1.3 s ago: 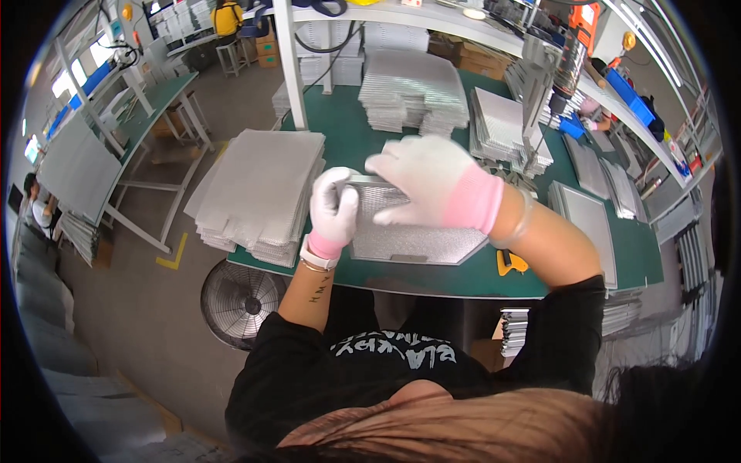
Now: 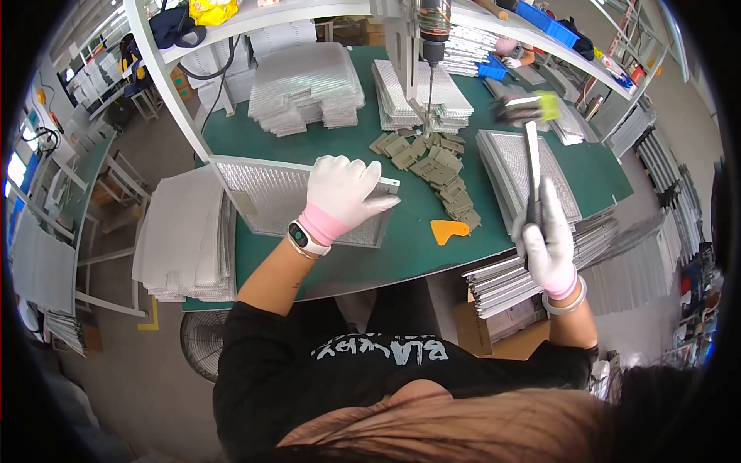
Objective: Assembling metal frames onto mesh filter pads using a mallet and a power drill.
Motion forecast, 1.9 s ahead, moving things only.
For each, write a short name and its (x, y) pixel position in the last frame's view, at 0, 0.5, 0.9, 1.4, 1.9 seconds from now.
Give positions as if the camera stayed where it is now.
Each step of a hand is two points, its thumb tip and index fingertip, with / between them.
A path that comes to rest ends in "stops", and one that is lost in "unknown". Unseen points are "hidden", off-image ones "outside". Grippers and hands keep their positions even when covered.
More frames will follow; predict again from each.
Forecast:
mallet with yellow-green head and black grip: (534, 168) (452, 209) (424, 216) stops
orange and black power drill with screw feeder: (434, 25) (434, 25) (434, 25) (432, 44) (404, 86)
left hand: (390, 202)/(375, 173) (399, 200)/(373, 188) (404, 205)/(377, 213) (405, 189)/(388, 195) (400, 191)/(394, 191)
right hand: (520, 233)/(530, 184) (485, 244)/(485, 200) (441, 189)/(450, 160) outside (414, 26)/(400, 53)

